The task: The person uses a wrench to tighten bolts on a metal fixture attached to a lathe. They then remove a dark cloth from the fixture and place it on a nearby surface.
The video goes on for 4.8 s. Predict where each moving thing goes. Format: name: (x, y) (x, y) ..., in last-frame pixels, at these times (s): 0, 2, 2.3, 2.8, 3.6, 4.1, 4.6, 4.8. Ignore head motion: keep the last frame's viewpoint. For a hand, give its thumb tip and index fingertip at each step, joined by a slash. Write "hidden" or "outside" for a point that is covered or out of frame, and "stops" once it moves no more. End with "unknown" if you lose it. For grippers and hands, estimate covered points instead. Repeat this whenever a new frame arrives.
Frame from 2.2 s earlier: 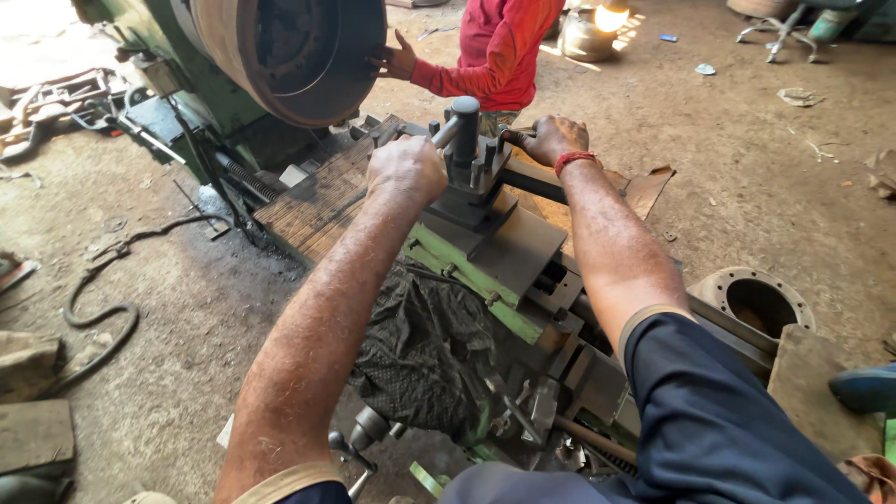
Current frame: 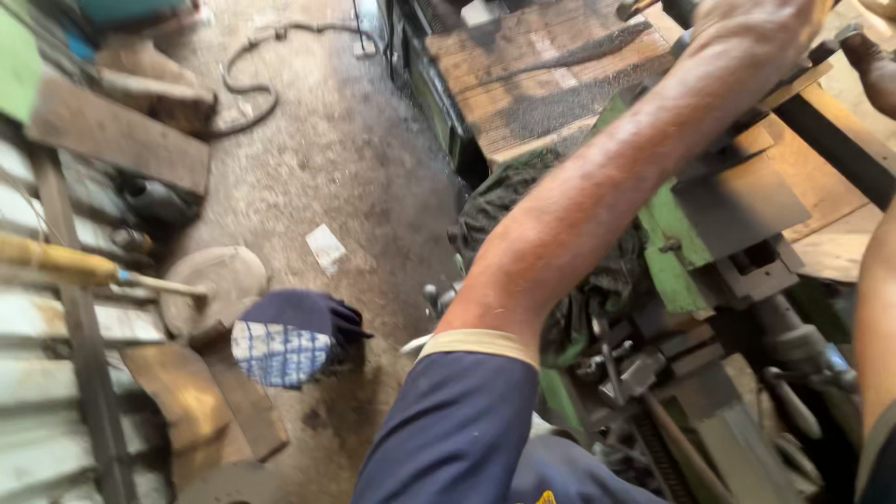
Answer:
silver open-end wrench: hidden (627, 399) (654, 292) (605, 249) (544, 214) (523, 170) (521, 116) (573, 144)
left hand: (779, 46)/(759, 39) (884, 384)/outside outside outside outside outside (384, 374)/(380, 410) (442, 237)/(448, 266)
right hand: (804, 24)/(844, 49) (615, 389)/(612, 393) (646, 285)/(636, 282) (591, 239)/(589, 234) (522, 224)/(522, 213) (510, 176)/(513, 172) (508, 120)/(508, 118) (558, 146)/(558, 138)

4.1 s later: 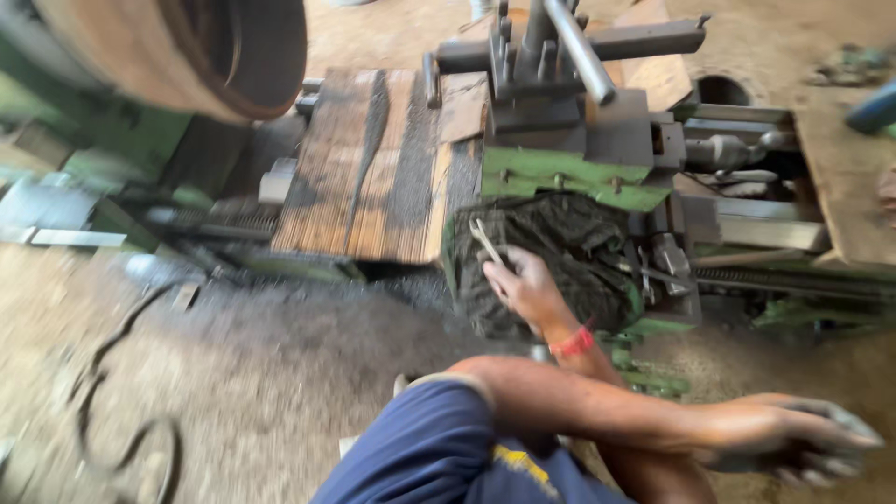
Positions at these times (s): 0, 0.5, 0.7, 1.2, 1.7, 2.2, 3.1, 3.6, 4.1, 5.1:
silver open-end wrench: (490, 249) (455, 226) (507, 204) (524, 192) (511, 198) (501, 77) (507, 66) (513, 66) (509, 72) (573, 305)
left hand: (834, 426)/(852, 438) (699, 487)/outside (580, 363)/(598, 371) (416, 59)/(427, 61) (426, 50)/(455, 52) (445, 50)/(468, 38) (440, 53)/(458, 46) (467, 78)/(478, 73) (451, 70)/(467, 53) (433, 80)/(437, 65)
right hand: (490, 262)/(483, 257) (453, 238)/(445, 235) (502, 215)/(489, 209) (521, 204)/(504, 202) (497, 198)/(483, 205) (494, 83)/(481, 78) (504, 52)/(490, 50) (512, 43)/(494, 49) (524, 44)/(489, 49) (567, 299)/(571, 304)

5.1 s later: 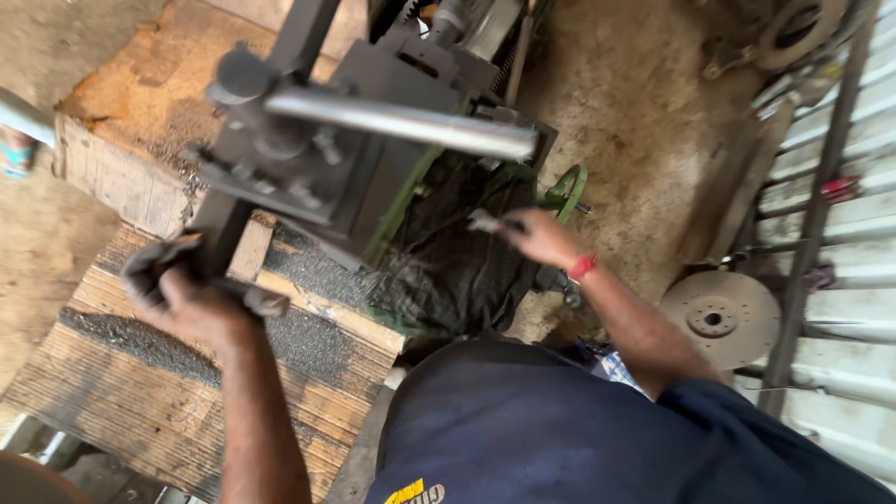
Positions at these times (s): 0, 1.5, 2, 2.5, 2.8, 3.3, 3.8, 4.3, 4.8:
silver open-end wrench: (501, 225) (555, 191) (489, 95) (493, 126) (495, 142) stops
flat metal strip: hidden hidden hidden hidden hidden hidden (434, 237) (385, 133) hidden
left hand: (183, 267)/(165, 254) (249, 341)/(242, 330) (403, 386)/(394, 376) (418, 375)/(410, 367) (407, 314)/(403, 312) (374, 250)/(385, 252) (437, 294)/(438, 297) (423, 317)/(420, 315) (464, 351)/(453, 351)
right hand: (500, 229)/(499, 226) (549, 199)/(556, 191) (491, 106)/(498, 91) (482, 121)/(481, 112) (456, 218)/(453, 211) (391, 241)/(403, 242) (446, 252)/(442, 256) (457, 159)/(453, 148) (540, 222)/(536, 200)

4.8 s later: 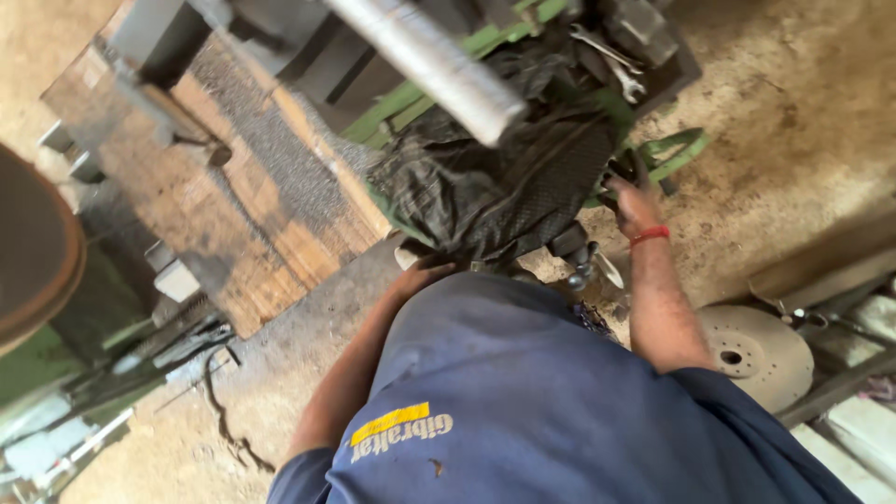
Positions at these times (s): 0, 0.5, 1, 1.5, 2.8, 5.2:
dark cloth: (497, 168) (492, 171) (494, 174) (473, 172) (448, 167) outside
left hand: (453, 265)/(449, 256) (470, 265)/(461, 249) (471, 256)/(473, 249) (476, 252)/(486, 251) (386, 194)/(378, 198) outside
right hand: (609, 176)/(624, 148) (601, 161)/(614, 138) (649, 164)/(651, 152) (631, 78)/(636, 70) (560, 81)/(554, 61) unknown

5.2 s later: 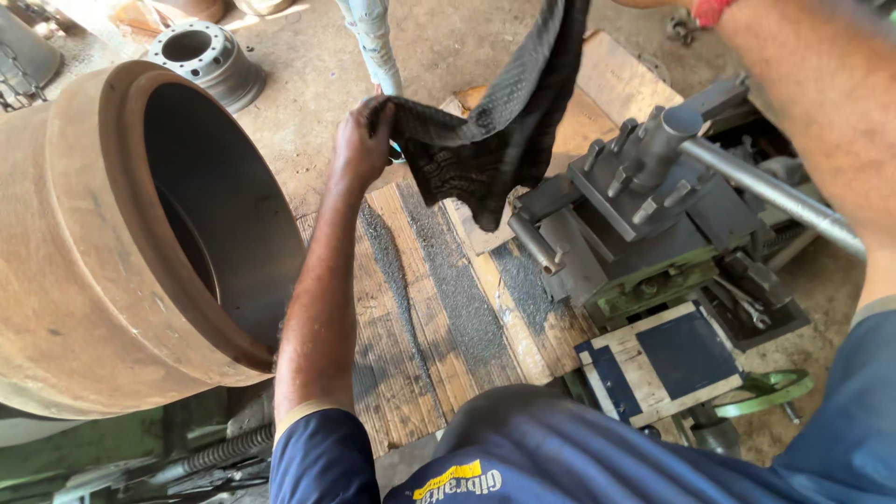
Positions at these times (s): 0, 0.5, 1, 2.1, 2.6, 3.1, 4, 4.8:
dark cloth: (483, 140) (522, 94) (501, 85) (485, 96) (448, 189) (513, 273) outside (786, 476)
left hand: (396, 110)/(393, 101) (430, 65)/(429, 62) (425, 41)/(423, 30) (401, 55)/(405, 39) (464, 86)/(439, 46) (522, 142)/(509, 127) (663, 477)/(676, 406) (761, 478)/(756, 433)

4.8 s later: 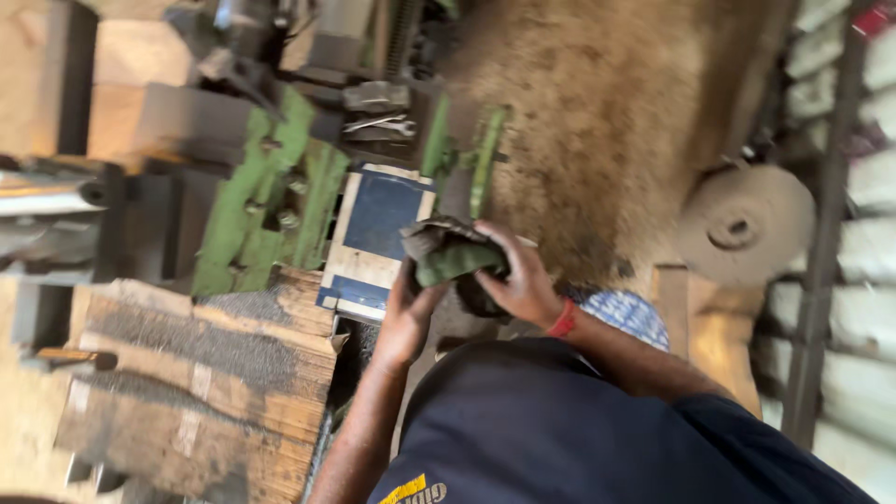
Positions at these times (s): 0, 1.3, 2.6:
dark cloth: (456, 260) (610, 20) outside
left hand: (442, 284)/(430, 244) (597, 51)/(575, 19) (457, 28)/(445, 36)
right hand: (474, 269)/(478, 222) (616, 28)/outside outside

